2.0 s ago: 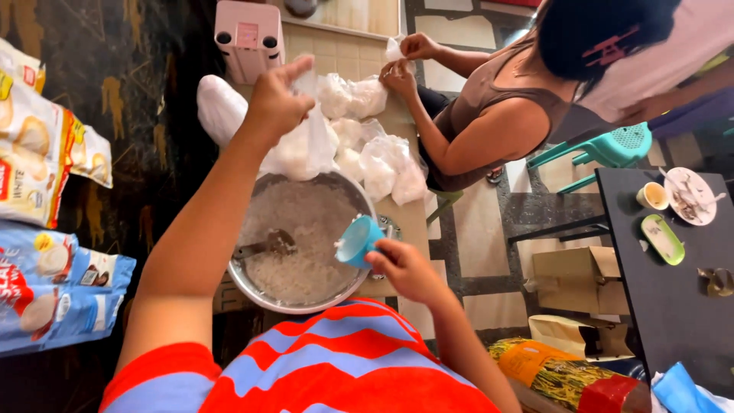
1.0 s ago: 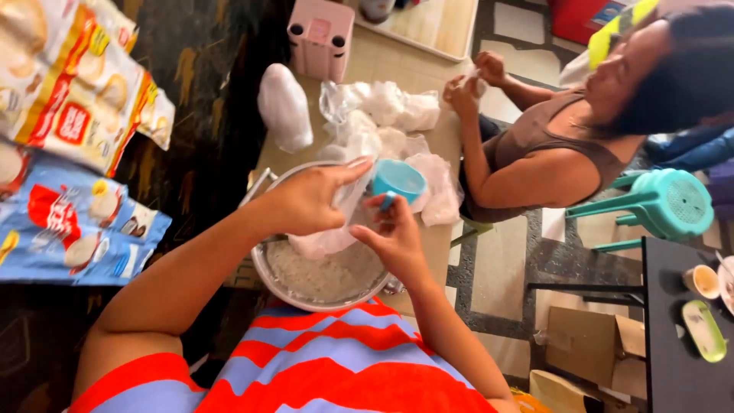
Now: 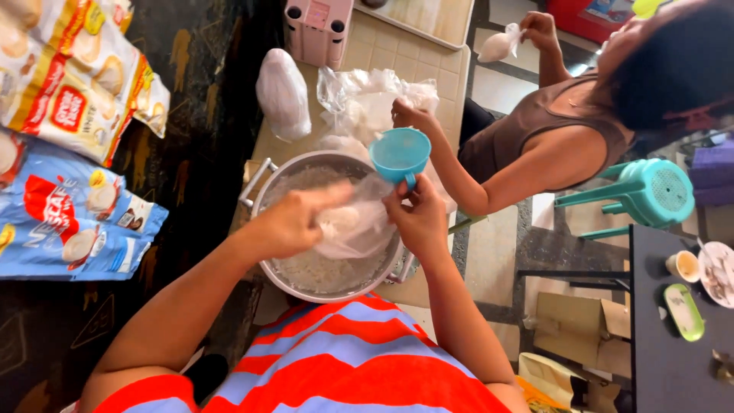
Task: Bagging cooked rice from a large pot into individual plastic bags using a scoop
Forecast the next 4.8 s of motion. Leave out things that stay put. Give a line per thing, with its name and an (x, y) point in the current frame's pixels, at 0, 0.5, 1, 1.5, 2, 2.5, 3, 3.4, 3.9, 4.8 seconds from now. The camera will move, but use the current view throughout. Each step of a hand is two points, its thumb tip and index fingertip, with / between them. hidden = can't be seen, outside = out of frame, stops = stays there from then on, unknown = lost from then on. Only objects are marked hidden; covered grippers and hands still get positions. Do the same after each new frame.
blue plastic scoop cup: (400, 155) (431, 153) (425, 155) (415, 189) (411, 234) (404, 229) (396, 215) (400, 228) (406, 223) (413, 217)
metal serving spoon: (297, 223) (297, 223) (297, 223) (297, 223) (297, 223) (305, 223) (287, 245) (275, 260) (291, 261) (318, 263)
clear plastic rice bag: (353, 224) (351, 221) (341, 207) (337, 178) (386, 77) (382, 94) stops
left hand: (314, 227)/(357, 191) (311, 205)/(331, 219) (288, 192)/(297, 214) (325, 136)/(334, 148) (375, 41)/(389, 39) (293, 219)/(286, 222) (282, 230)/(277, 230) (279, 265)/(271, 268) (306, 247)/(302, 241) (316, 275)/(303, 275)
right hand: (387, 199)/(405, 193) (415, 197)/(431, 190) (410, 198)/(423, 191) (416, 212)/(416, 219) (418, 263)/(423, 269) (416, 261)/(420, 265) (395, 257)/(408, 251) (398, 272)/(409, 264) (402, 274)/(414, 260) (408, 268)/(420, 250)

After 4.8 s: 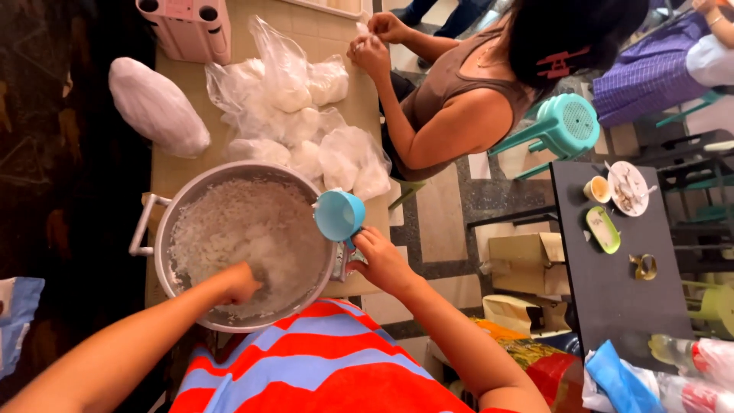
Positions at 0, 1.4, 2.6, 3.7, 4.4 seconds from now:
blue plastic scoop cup: (339, 215) (305, 210) (307, 221) (296, 229) (281, 212)
metal serving spoon: (259, 279) hidden (278, 224) hidden (260, 221)
left hand: (261, 291)/(247, 294) (247, 266)/(247, 258) (254, 234)/(252, 236) (244, 258)/(237, 250) (263, 242)/(261, 238)
right hand: (345, 267)/(353, 247) (305, 234)/(322, 241) (313, 242)/(326, 252) (291, 223)/(295, 220) (282, 217)/(289, 232)

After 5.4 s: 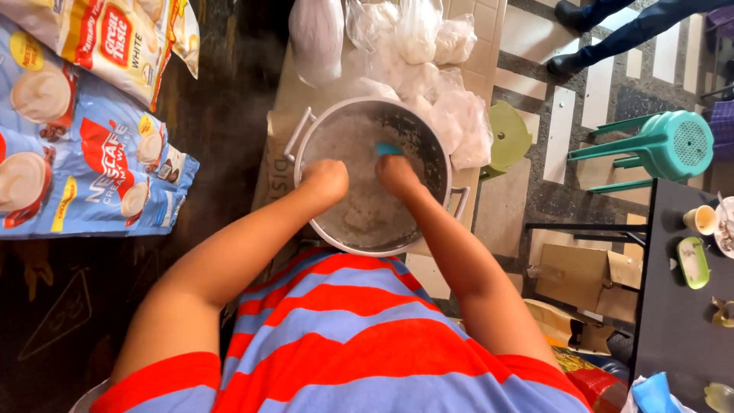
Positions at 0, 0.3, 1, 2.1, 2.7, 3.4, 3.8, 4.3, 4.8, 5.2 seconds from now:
blue plastic scoop cup: (388, 150) (375, 153) (378, 161) (393, 182) (404, 199) (398, 196) (390, 164) (388, 155) (429, 154) (421, 179)
metal serving spoon: hidden hidden (335, 153) hidden (330, 187) (330, 187) hidden hidden hidden hidden
clear plastic rice bag: hidden hidden hidden hidden hidden outside (354, 191) (318, 195) (358, 193) (359, 178)
left hand: (337, 181)/(334, 180) (345, 189)/(337, 181) (323, 168)/(318, 167) (327, 185)/(322, 182) outside outside (354, 223)/(338, 226) (396, 237)/(367, 212) (325, 206)/(351, 184) (356, 195)/(365, 149)
right hand: (378, 163)/(385, 171) (364, 171)/(371, 175) (398, 165)/(402, 178) (417, 193)/(419, 213) (424, 209)/(429, 230) (418, 202)/(414, 224) (435, 176)/(401, 185) (375, 176)/(394, 177) (411, 173)/(424, 179) (444, 219)/(426, 231)

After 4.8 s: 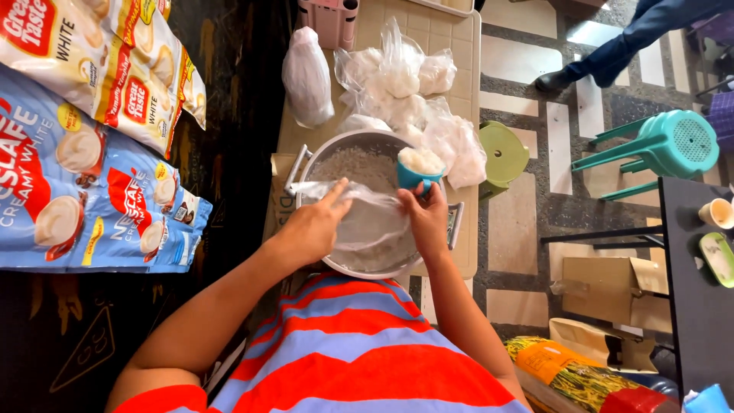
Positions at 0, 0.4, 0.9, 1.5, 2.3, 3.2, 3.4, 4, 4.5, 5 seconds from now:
blue plastic scoop cup: (419, 171) (410, 192) (416, 193) (429, 182) (469, 191) (446, 200) (400, 197) (382, 235) (369, 237) (385, 182)
clear plastic rice bag: (358, 215) (357, 201) (402, 197) (412, 172) (402, 171) (389, 99) stops
left hand: (326, 228)/(349, 205) (354, 214)/(360, 173) (372, 225)/(386, 184) (376, 216)/(388, 163) (379, 181)/(387, 130) (346, 214)/(342, 215) (336, 213)/(330, 211) (342, 241)/(344, 242) (347, 246)/(347, 246) (367, 216)/(367, 200)
right hand: (404, 190)/(417, 194) (436, 226)/(422, 240) (371, 219)/(384, 213) (379, 191)/(380, 176) (500, 222)/(487, 228) (461, 215)/(456, 239) (391, 214)/(402, 222) (371, 233)/(384, 239) (362, 222)/(369, 232) (392, 181)/(392, 192)

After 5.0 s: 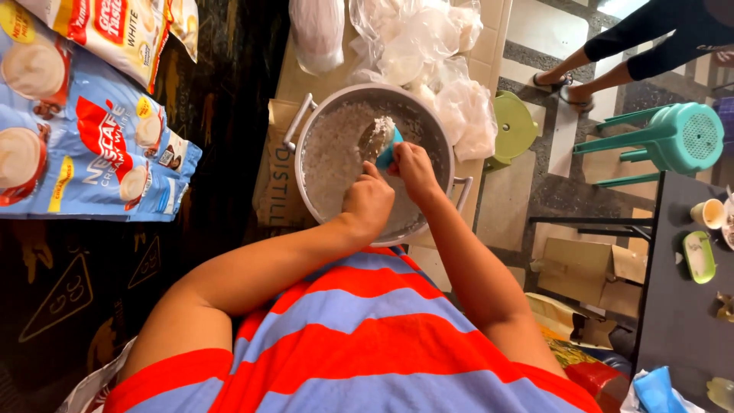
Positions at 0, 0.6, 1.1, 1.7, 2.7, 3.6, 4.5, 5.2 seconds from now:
blue plastic scoop cup: (388, 147) (406, 164) (401, 160) (441, 160) (412, 179) (432, 151) (462, 159) (456, 150)
metal serving spoon: (374, 142) (350, 119) (388, 135) (332, 178) (346, 188) (346, 188) hidden hidden
clear plastic rice bag: hidden hidden hidden hidden outside (398, 191) (392, 177) (378, 186)
left hand: (366, 183)/(367, 166) (322, 141)/(323, 144) (350, 161)/(349, 153) (341, 142)/(333, 140) (366, 15)/(358, 38) (394, 259)/(390, 253) (390, 188)/(368, 186) (347, 189)/(376, 198)
right hand: (395, 147)/(394, 159) (428, 176)/(433, 193) (420, 169)/(428, 187) (455, 178)/(446, 199) (429, 189)/(417, 203) (414, 178)/(434, 174) (421, 176)/(437, 176) (419, 177)/(440, 177)

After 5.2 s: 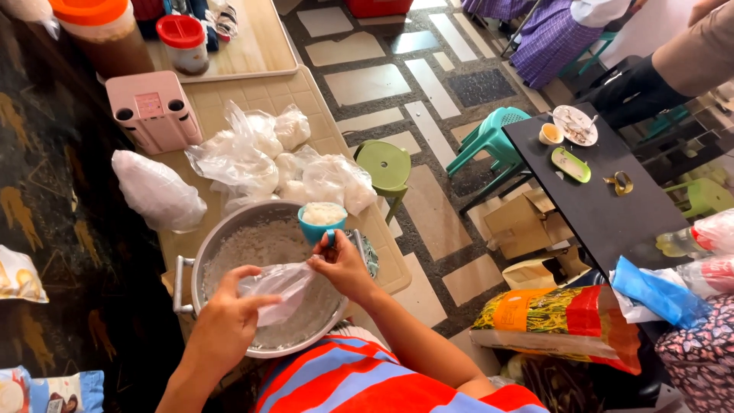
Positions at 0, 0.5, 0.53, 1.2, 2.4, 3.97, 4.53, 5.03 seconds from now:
blue plastic scoop cup: (322, 221) (334, 208) (336, 208) (319, 254) (347, 232) (342, 219) (313, 245) (294, 240)
metal serving spoon: hidden hidden hidden hidden hidden (249, 299) (249, 315) (222, 276)
clear plastic rice bag: (279, 290) (282, 268) (281, 269) (256, 284) (303, 247) (237, 173) stops
left hand: (251, 311)/(281, 302) (256, 302)/(260, 245) (257, 300)/(258, 243) (303, 303)/(306, 240) (280, 267)/(271, 223) (258, 264)/(252, 263) (228, 321)/(228, 327) (211, 312)/(209, 325)
right hand: (309, 259)/(325, 248) (334, 239)/(340, 245) (340, 238)/(341, 244) (314, 281)/(320, 284) (343, 230)/(359, 243) (356, 231)/(361, 249) (322, 259)/(327, 270) (296, 260)/(301, 258)

